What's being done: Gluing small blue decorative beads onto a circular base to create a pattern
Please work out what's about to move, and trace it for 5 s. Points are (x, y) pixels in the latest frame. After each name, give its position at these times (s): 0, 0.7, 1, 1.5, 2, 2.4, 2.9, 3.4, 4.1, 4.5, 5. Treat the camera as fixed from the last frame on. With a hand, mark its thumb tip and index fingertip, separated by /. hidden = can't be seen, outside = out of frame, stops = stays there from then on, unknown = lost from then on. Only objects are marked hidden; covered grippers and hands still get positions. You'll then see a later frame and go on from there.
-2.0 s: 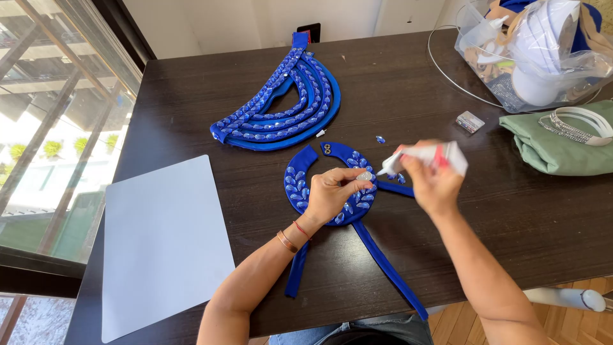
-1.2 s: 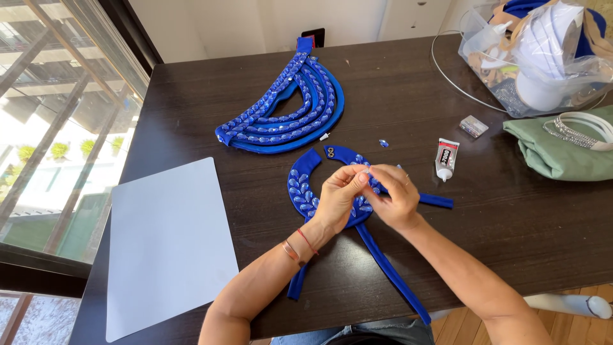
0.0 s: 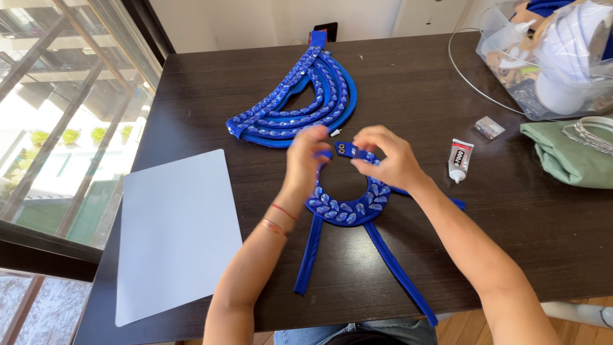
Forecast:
blue teardrop bead: (326, 153) (319, 148) (320, 147) (320, 159) (316, 171) (316, 169) (316, 170) (312, 168) (306, 168) stops
left hand: (317, 133)/(326, 130) (318, 151)/(312, 138) (318, 150)/(310, 139) (319, 162)/(316, 150) (294, 173)/(297, 157) (293, 175)/(296, 156) (290, 172)/(291, 155) (281, 173)/(288, 158) (290, 175)/(291, 159) (298, 189)/(300, 151) (352, 229)/(356, 196)
right hand: (352, 160)/(357, 144) (317, 154)/(318, 141) (318, 155)/(320, 137) (325, 156)/(325, 156) (322, 165)/(325, 159) (322, 164)/(321, 160) (323, 162)/(317, 156) (317, 160)/(319, 161) (318, 159)/(319, 156) (391, 141)/(386, 134) (405, 175)/(404, 172)

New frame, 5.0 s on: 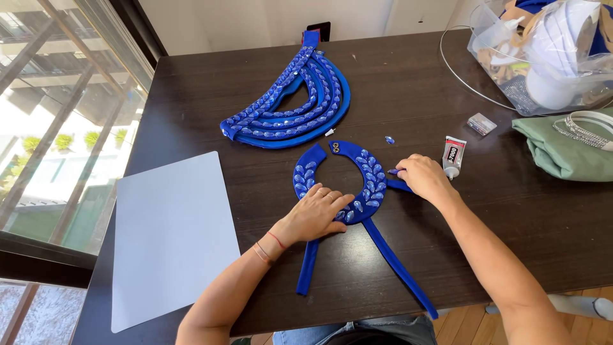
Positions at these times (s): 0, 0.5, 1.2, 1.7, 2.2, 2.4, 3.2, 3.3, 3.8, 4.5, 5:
white glue tube with red and black label: (453, 156) (453, 156) (453, 156) (453, 156) (453, 156) (453, 156) (453, 156) (453, 156) (455, 158) (479, 139) (438, 177)
blue ring-shaped beaded collar with straps: (340, 182) (331, 182) (330, 182) (314, 182) stops
blue teardrop bead: hidden hidden hidden hidden hidden hidden (399, 175) hidden hidden hidden (379, 213)
left hand: (348, 230)/(352, 197) (355, 224)/(352, 201) (354, 223)/(348, 202) (349, 210)/(337, 196) (366, 193)/(347, 177) (378, 192)/(350, 169) (401, 181)/(396, 178) (399, 183)/(395, 180) (379, 251)/(368, 250) (356, 249)/(348, 245) (383, 221)/(378, 210)
right hand: (400, 174)/(398, 172) (400, 170)/(398, 166) (400, 172)/(396, 168) (403, 182)/(406, 174) (399, 178)/(397, 173) (401, 165)/(401, 157) (400, 184)/(401, 168) (405, 188)/(407, 159) (446, 163)/(475, 146) (467, 143)/(469, 139) (482, 153)/(441, 174)

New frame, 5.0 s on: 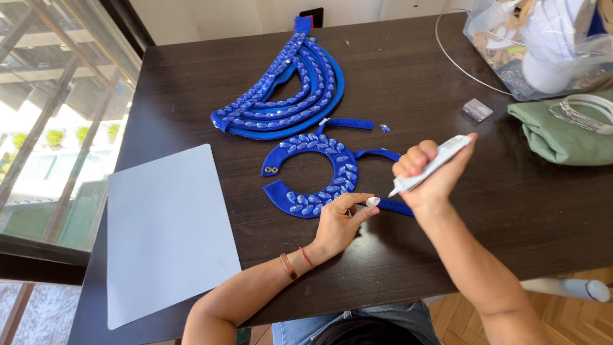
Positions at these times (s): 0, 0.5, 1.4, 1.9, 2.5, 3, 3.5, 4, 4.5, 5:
white glue tube with red and black label: (431, 164) (416, 176) (422, 176) (427, 174) (438, 138) (446, 156) stops
blue teardrop bead: (373, 201) (374, 204) (372, 203) (370, 201) (368, 198) (357, 190) (353, 186) (354, 176) (354, 189) (313, 169)
left hand: (377, 210)/(372, 198) (378, 211)/(374, 199) (376, 212)/(371, 198) (374, 210)/(370, 196) (368, 203)/(366, 196) (361, 192)/(358, 182) (354, 191)/(355, 178) (352, 189)/(341, 162) (348, 199)/(353, 197) (306, 171)/(311, 169)
right hand: (475, 138)/(435, 160) (450, 151)/(417, 180) (455, 146)/(423, 181) (462, 147)/(425, 180) (419, 132)/(429, 117) (359, 199)/(358, 184) (359, 189)/(357, 177) (361, 178)/(361, 167) (360, 193)/(354, 189) (348, 196)/(343, 168)

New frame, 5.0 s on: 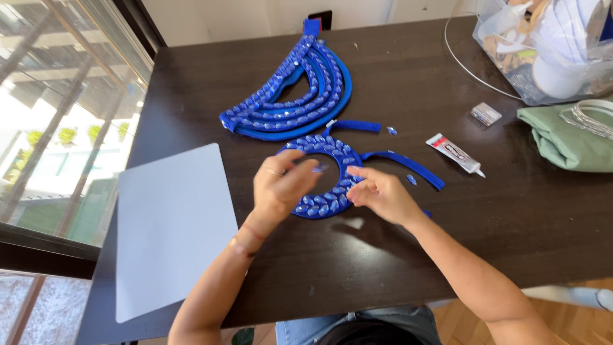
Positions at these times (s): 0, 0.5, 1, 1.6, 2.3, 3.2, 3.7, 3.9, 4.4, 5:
blue ring-shaped beaded collar with straps: (317, 175) (317, 174) (319, 174) (319, 174) (318, 173) (326, 166) stops
blue teardrop bead: (318, 170) (291, 201) (296, 203) (295, 204) (323, 202) stops
left hand: (311, 171)/(316, 169) (288, 206)/(286, 196) (295, 209)/(291, 200) (295, 210)/(292, 201) (282, 211)/(281, 193) (318, 207)/(297, 180) (329, 210)/(306, 177) (339, 210)/(324, 178) (422, 198)/(413, 189) (393, 188)/(392, 178)
right hand: (352, 197)/(348, 170) (322, 216)/(320, 197) (326, 215)/(325, 196) (302, 226)/(298, 202) (307, 214)/(303, 193) (405, 132)/(401, 132) (429, 170)/(420, 167) (426, 170)/(420, 163) (437, 189)/(433, 186) (399, 193)/(397, 181)

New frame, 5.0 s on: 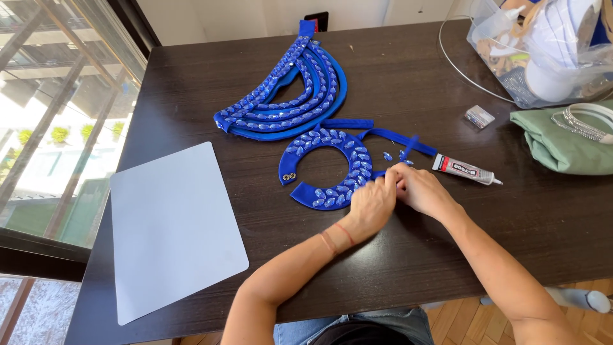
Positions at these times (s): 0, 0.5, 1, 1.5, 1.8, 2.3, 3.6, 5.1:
white glue tube with red and black label: (466, 170) (466, 170) (466, 170) (461, 168) (460, 167) (457, 163) (462, 151) (399, 164)
left hand: (389, 188)/(388, 178) (387, 201)/(388, 194) (392, 187)/(394, 181) (390, 191)/(401, 182) (394, 190)/(407, 188) (400, 197)/(403, 205) (405, 218)/(395, 210) (355, 191)/(354, 171)
right hand: (395, 194)/(393, 182) (390, 196)/(391, 183) (394, 197)/(395, 179) (467, 179)/(465, 157) (468, 176)/(462, 164) (460, 174)/(461, 166) (465, 159)/(469, 156) (378, 166)/(381, 163)

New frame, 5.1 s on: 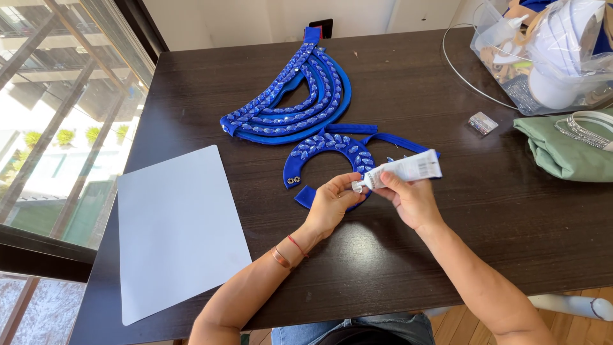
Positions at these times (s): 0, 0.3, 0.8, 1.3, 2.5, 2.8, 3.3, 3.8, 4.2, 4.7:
white glue tube with red and black label: (404, 170) (405, 184) (400, 191) (402, 193) (455, 166) stops
blue teardrop bead: (357, 186) (358, 186) (358, 186) (359, 186) (348, 173) (343, 166) (343, 171) (334, 159) (320, 177) (307, 195)
left hand: (359, 196)/(359, 176) (363, 195)/(360, 178) (366, 195)/(361, 178) (366, 195)/(362, 177) (359, 180)/(351, 163) (354, 173)/(340, 139) (353, 179)/(335, 139) (330, 168)/(338, 143) (320, 169)/(337, 149) (304, 202)/(305, 194)
right hand: (382, 171)/(385, 168) (378, 183)/(382, 174) (375, 182)/(378, 178) (377, 183)/(377, 180) (449, 175)/(470, 152) (391, 159)/(389, 155) (354, 169)/(343, 160) (327, 165)/(347, 146) (320, 166)/(340, 143) (339, 188)/(340, 177)

